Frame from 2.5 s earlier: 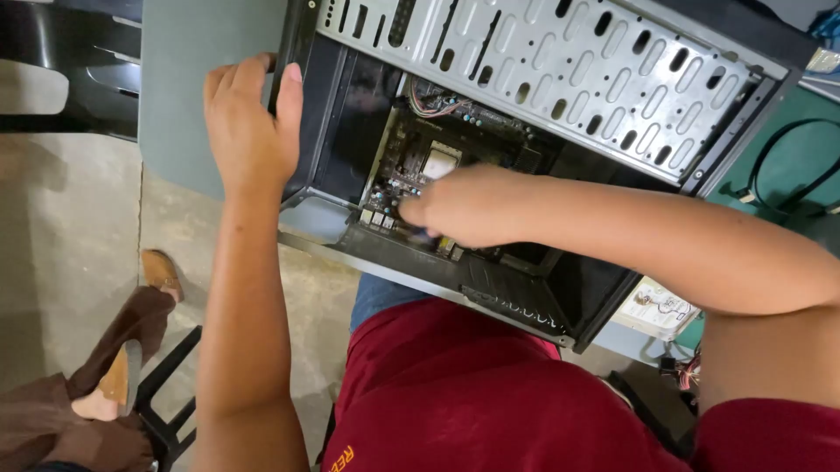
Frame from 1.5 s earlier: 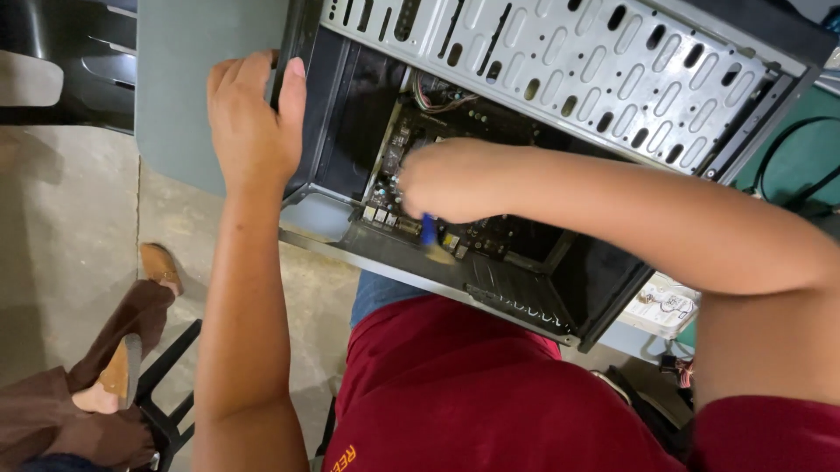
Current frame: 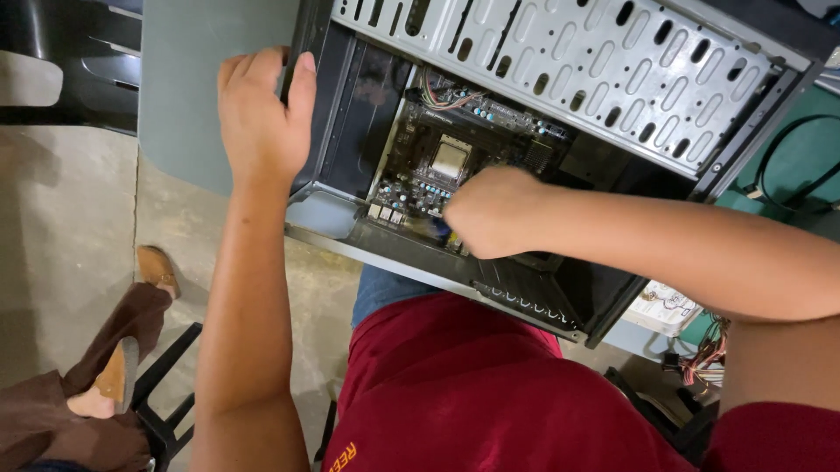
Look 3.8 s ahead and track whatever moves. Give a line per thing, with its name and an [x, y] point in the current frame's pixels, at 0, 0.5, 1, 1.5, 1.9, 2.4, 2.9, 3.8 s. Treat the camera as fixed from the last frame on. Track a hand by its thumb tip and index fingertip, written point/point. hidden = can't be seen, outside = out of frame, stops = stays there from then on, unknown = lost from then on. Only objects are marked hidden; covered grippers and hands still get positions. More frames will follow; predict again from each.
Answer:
open desktop computer case: [535, 138] [534, 137] [525, 136] [515, 127] stops
blue and yellow paintbrush: [442, 229] [457, 229] [402, 185] [387, 203] [369, 160] [365, 161] [346, 174] [376, 161]
right hand: [491, 227]/[500, 232] [510, 226]/[516, 239] [437, 170]/[431, 186] [411, 188]/[417, 185] [381, 181]/[379, 165] [385, 134]/[377, 142] [364, 159]/[360, 161] [404, 122]/[393, 127]

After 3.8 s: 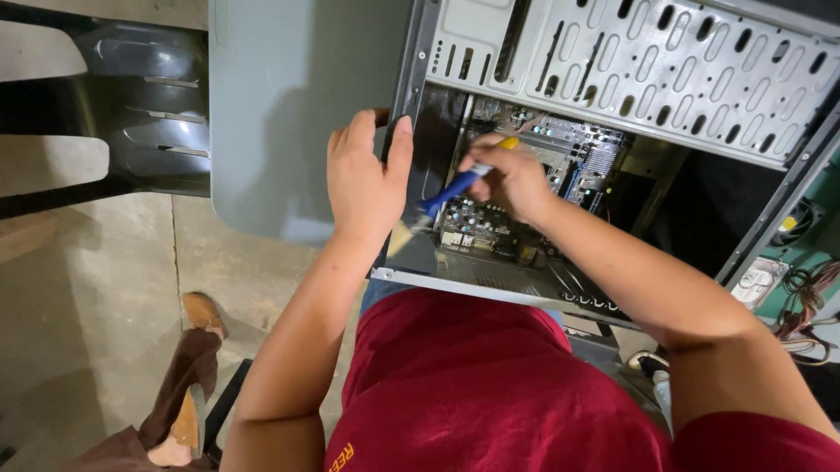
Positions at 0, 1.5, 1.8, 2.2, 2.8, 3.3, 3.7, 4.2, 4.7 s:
blue and yellow paintbrush: [453, 191] [442, 222] [434, 231] [434, 235] [441, 233] [433, 235] [428, 233] [448, 212] [443, 217]
right hand: [477, 151]/[465, 157] [435, 225]/[431, 230] [430, 239]/[434, 236] [422, 242]/[426, 243] [426, 240]/[428, 239] [420, 244]/[424, 244] [428, 241]/[435, 239] [427, 219]/[425, 219] [422, 225]/[427, 222]

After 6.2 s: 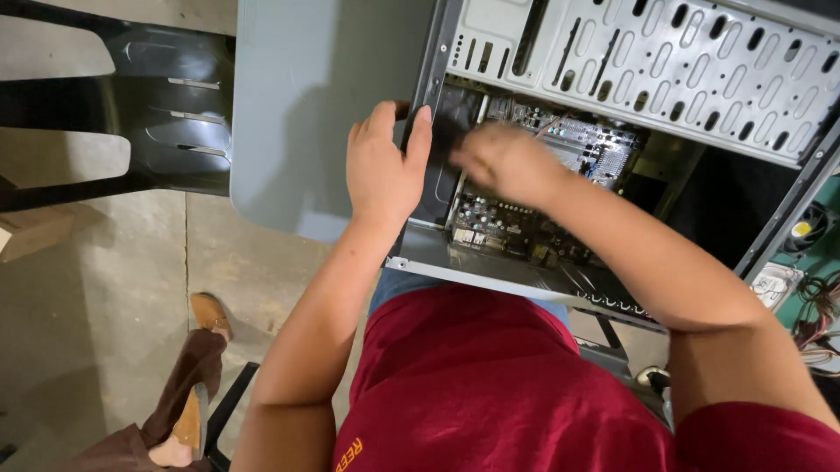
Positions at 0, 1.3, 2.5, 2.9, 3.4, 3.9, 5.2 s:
open desktop computer case: [627, 144] [628, 141] [624, 140] [624, 144] [615, 151] [605, 168] [610, 170]
blue and yellow paintbrush: [454, 155] hidden [420, 214] [427, 136] [440, 90] hidden [458, 104]
right hand: [458, 164]/[463, 164] [450, 222]/[443, 221] [436, 239]/[430, 238] [430, 169]/[435, 162] [432, 136]/[441, 122] [459, 99]/[448, 61] [448, 139]/[452, 131]

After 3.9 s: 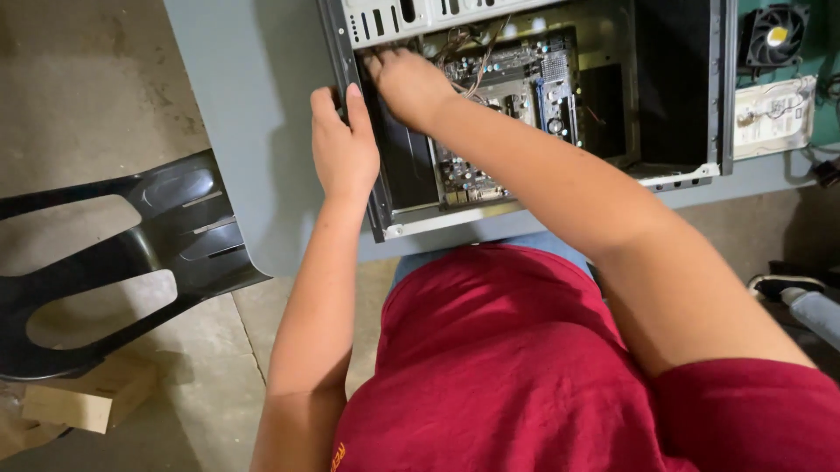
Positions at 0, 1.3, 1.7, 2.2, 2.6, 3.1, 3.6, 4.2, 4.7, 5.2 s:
open desktop computer case: [532, 59] [533, 56] [531, 53] [533, 50] [530, 44] [524, 37] [523, 41] stops
blue and yellow paintbrush: hidden [391, 85] [389, 84] [388, 82] [387, 81] [384, 89] [402, 118] [424, 183] [418, 117] [422, 115]
right hand: [393, 83]/[369, 58] [397, 117]/[399, 111] [405, 99]/[406, 95] [425, 94]/[412, 80] [395, 114]/[398, 116] [407, 116]/[414, 120] [428, 141]/[438, 144] [432, 186]/[448, 188] [449, 150]/[420, 140] [458, 150]/[426, 133]

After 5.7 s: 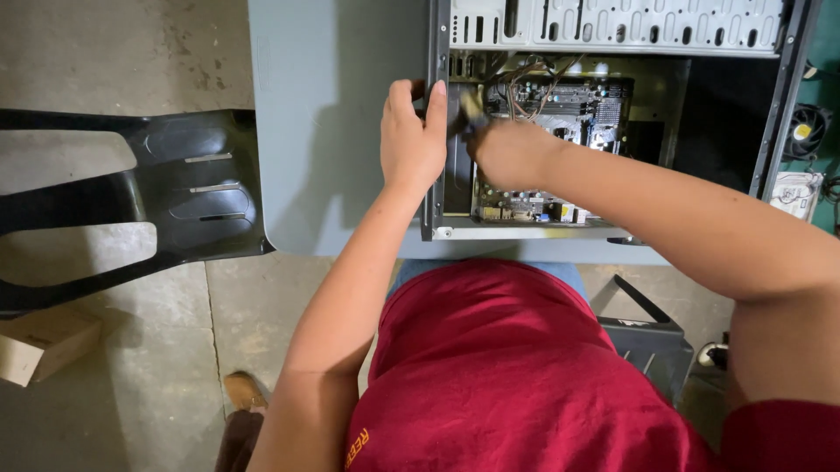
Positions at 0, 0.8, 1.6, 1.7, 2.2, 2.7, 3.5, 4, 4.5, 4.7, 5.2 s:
blue and yellow paintbrush: [478, 121] [469, 151] [495, 80] [488, 86] [469, 149] [472, 109] [473, 131] [471, 196] [470, 128] [470, 199] [465, 142]
left hand: [437, 89]/[423, 92] [436, 88]/[422, 94] [445, 133]/[413, 144] [442, 144]/[416, 153] [449, 146]/[415, 156] [436, 151]/[431, 173] [438, 151]/[431, 173] [448, 144]/[412, 156] [436, 150]/[430, 182] [436, 150]/[431, 174] [437, 150]/[428, 184]
right hand: [499, 166]/[496, 167] [490, 197]/[502, 203] [503, 94]/[489, 73] [500, 90]/[494, 77] [479, 163]/[476, 154] [490, 110]/[474, 113] [482, 139]/[478, 136] [475, 166]/[472, 177] [476, 134]/[475, 136] [474, 173]/[464, 193] [475, 145]/[476, 145]

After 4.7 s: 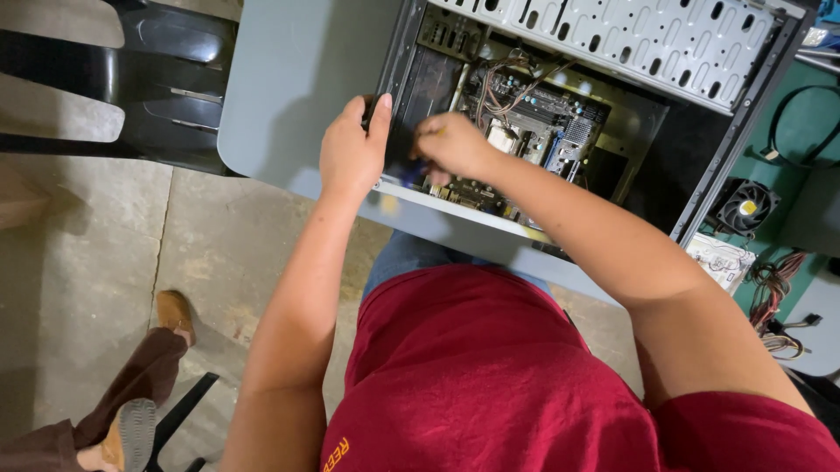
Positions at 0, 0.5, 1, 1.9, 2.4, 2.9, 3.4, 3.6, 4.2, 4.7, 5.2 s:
blue and yellow paintbrush: [415, 168] [425, 108] [440, 106] [427, 134] [446, 116] [411, 153] [423, 136] [431, 137] [461, 105] [472, 104] [461, 55]
left hand: [384, 98]/[379, 125] [384, 98]/[371, 133] [383, 98]/[364, 136] [384, 97]/[381, 122] [393, 95]/[367, 100] [394, 92]/[364, 100] [383, 98]/[382, 111] [383, 97]/[384, 112] [382, 98]/[384, 112] [392, 92]/[365, 99] [389, 91]/[371, 98]
right hand: [426, 144]/[412, 160] [433, 115]/[435, 116] [437, 106]/[434, 108] [438, 112]/[439, 125] [473, 80]/[460, 87] [414, 161]/[412, 150] [432, 134]/[423, 123] [442, 135]/[434, 125] [486, 77]/[476, 85] [507, 124]/[488, 112] [454, 67]/[450, 65]

